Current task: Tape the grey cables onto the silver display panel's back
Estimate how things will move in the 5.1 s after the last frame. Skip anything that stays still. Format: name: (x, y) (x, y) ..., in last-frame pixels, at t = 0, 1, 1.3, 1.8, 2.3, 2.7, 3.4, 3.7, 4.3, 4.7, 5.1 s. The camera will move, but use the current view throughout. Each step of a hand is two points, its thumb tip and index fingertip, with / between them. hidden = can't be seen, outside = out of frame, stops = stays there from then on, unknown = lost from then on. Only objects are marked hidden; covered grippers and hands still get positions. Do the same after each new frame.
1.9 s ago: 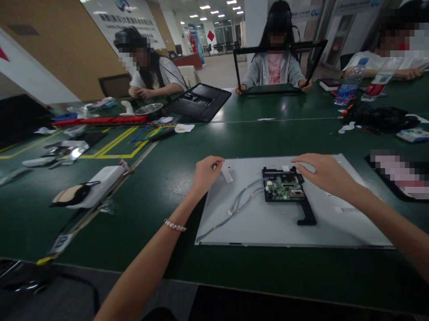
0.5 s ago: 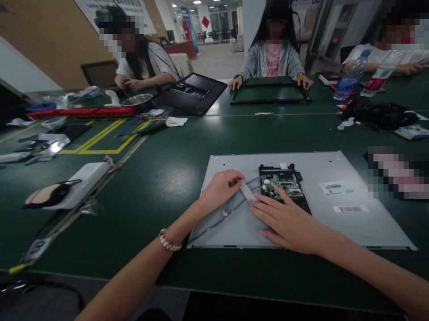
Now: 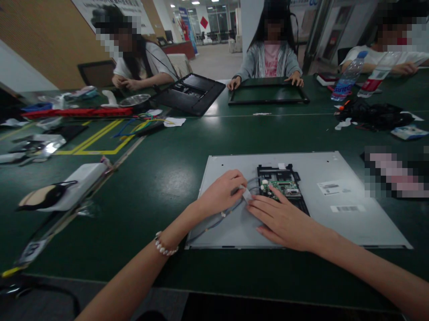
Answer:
silver display panel: (288, 200) (288, 200) (288, 200) (288, 200) (288, 200) (288, 200) (288, 200) (291, 201) (285, 201) (269, 200) (247, 199)
left hand: (242, 189)/(247, 190) (239, 186)/(245, 187) (242, 189)/(245, 187) (242, 189)/(244, 187) (246, 191)/(244, 187) (250, 196)/(246, 187) (220, 169)/(226, 161) (222, 171)/(229, 162) (218, 172)/(226, 164) (208, 162)/(207, 153) (233, 176)/(230, 160)
right hand: (257, 230)/(246, 211) (258, 230)/(248, 216) (258, 230)/(249, 216) (259, 229)/(250, 218) (263, 233)/(252, 224) (276, 220)/(264, 211) unknown

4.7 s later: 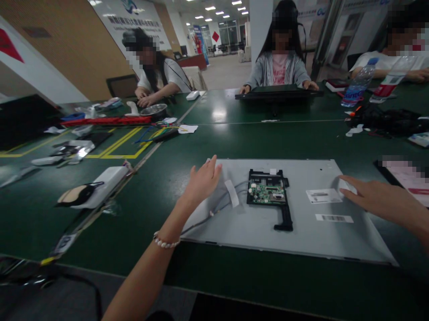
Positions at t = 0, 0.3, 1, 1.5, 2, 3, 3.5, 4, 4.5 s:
silver display panel: (278, 205) (255, 203) (236, 203) (218, 197) (205, 192) (194, 190) stops
circuit board in black bracket: (267, 190) (267, 190) (267, 190) (267, 190) (267, 190) (187, 173) (184, 165) (183, 162) (182, 162)
left hand: (219, 166)/(218, 158) (243, 180)/(240, 165) (267, 207)/(265, 191) (256, 195)/(248, 183) (240, 188)/(232, 178) (205, 171)/(194, 168) (201, 162)/(191, 160) (199, 159)/(189, 158) (201, 154)/(190, 154)
right hand: (345, 189)/(342, 179) (324, 192)/(320, 184) (294, 213)/(285, 190) (269, 205)/(264, 186) (250, 200)/(247, 182) (237, 197)/(236, 180) stops

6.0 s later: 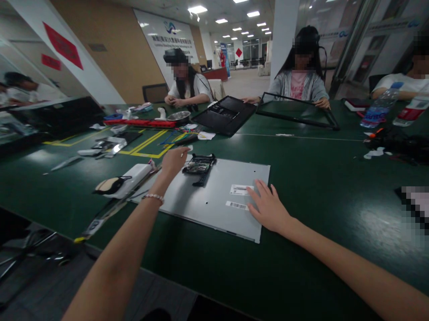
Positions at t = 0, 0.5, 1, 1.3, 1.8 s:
silver display panel: (208, 192) (208, 192) (210, 193) (211, 194) (218, 200)
long white tape strip: (189, 149) (209, 149) stops
grey cables: (146, 191) (146, 191) (179, 167) (175, 171) (181, 173)
left hand: (186, 152)/(190, 149) (203, 153)/(207, 152) (177, 165)/(175, 161) (171, 170)/(168, 170) (175, 168)/(166, 169)

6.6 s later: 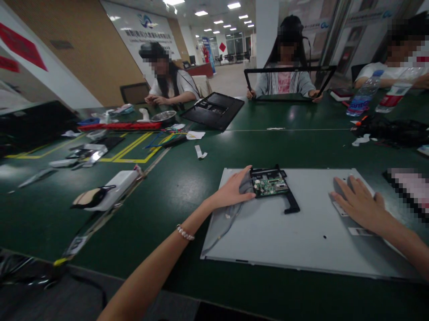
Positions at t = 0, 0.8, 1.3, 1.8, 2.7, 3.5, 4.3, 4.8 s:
long white tape strip: (198, 151) (198, 151) (198, 151) (198, 151) (199, 148) (234, 181) stops
circuit board in black bracket: (270, 184) (288, 196) stops
short white tape piece: (204, 155) (204, 155) (204, 155) (204, 155) (204, 152) hidden (249, 181) (275, 175)
left hand: (254, 196)/(251, 166) (275, 214)/(275, 177) (272, 217)/(275, 178) (246, 183)/(247, 162) (201, 155)/(202, 156) (233, 192)/(239, 193) (232, 190)/(234, 190) (236, 192)/(238, 189)

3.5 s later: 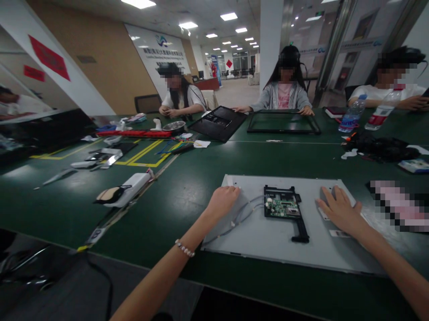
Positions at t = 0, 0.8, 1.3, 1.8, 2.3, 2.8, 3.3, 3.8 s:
short white tape piece: hidden (248, 185) (270, 181) (282, 182) (282, 182) (282, 182) (282, 182) hidden
left hand: (234, 195)/(238, 196) (233, 193)/(234, 193) (236, 194)/(238, 192) (245, 193)/(246, 184) (273, 217)/(271, 182) stops
right hand: (321, 200)/(323, 189) (248, 191)/(241, 184) (271, 181)/(266, 182) (296, 184)/(291, 183) (324, 202)/(321, 189) (324, 202)/(320, 189) (323, 199)/(319, 187) (282, 187)/(275, 184)

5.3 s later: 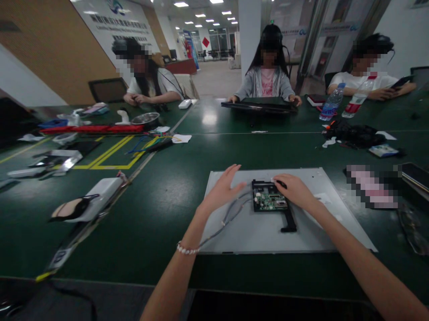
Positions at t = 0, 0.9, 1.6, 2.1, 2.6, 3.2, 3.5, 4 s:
long white tape strip: hidden (229, 185) (239, 206) (240, 207) (239, 205) (240, 205) (241, 207) (242, 207)
grey cables: (228, 217) (228, 217) (228, 217) (227, 221) (229, 220) (234, 221) (235, 222) (248, 198)
left hand: (242, 185)/(241, 166) (221, 176)/(223, 177) (233, 196)/(235, 195) (235, 199)/(240, 200) (241, 206)/(244, 199) (241, 208)/(245, 200) (240, 211)/(245, 199) (242, 211)/(248, 195)
right hand: (276, 182)/(271, 180) (281, 189)/(273, 184) (254, 226)/(242, 214) (248, 232)/(241, 223) (248, 229)/(240, 219) (248, 229)/(241, 221) (250, 230)/(243, 225) (314, 206)/(307, 194)

